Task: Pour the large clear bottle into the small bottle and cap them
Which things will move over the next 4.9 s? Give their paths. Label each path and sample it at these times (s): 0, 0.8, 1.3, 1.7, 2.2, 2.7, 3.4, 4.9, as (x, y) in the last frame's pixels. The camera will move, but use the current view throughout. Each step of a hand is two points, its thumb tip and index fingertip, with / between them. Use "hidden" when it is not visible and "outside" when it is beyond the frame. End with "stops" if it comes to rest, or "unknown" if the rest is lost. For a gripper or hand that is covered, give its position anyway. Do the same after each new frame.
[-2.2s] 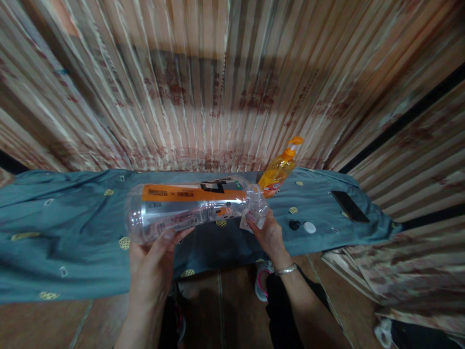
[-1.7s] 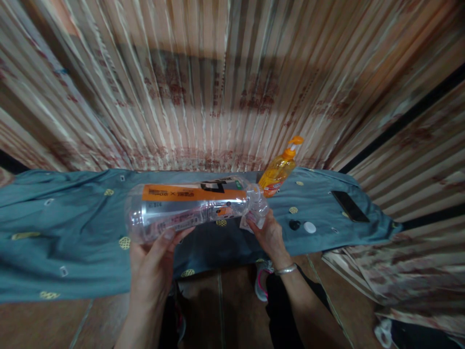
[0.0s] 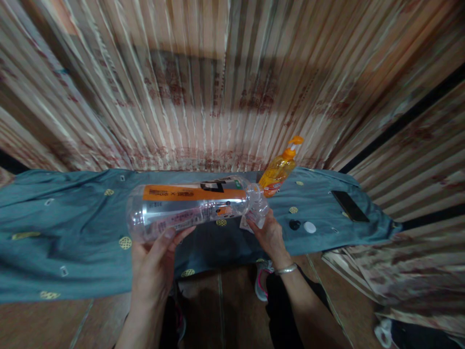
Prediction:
large clear bottle with orange label: (189, 206) (189, 205) (190, 205) (188, 205) (188, 205) (190, 207) (196, 210) (201, 206)
left hand: (176, 221)/(164, 209) (176, 222)/(163, 207) (180, 225)/(165, 207) (182, 225)/(166, 205) (183, 225)/(165, 205) (184, 227)/(167, 209) (186, 231)/(171, 222) (198, 228)/(174, 213)

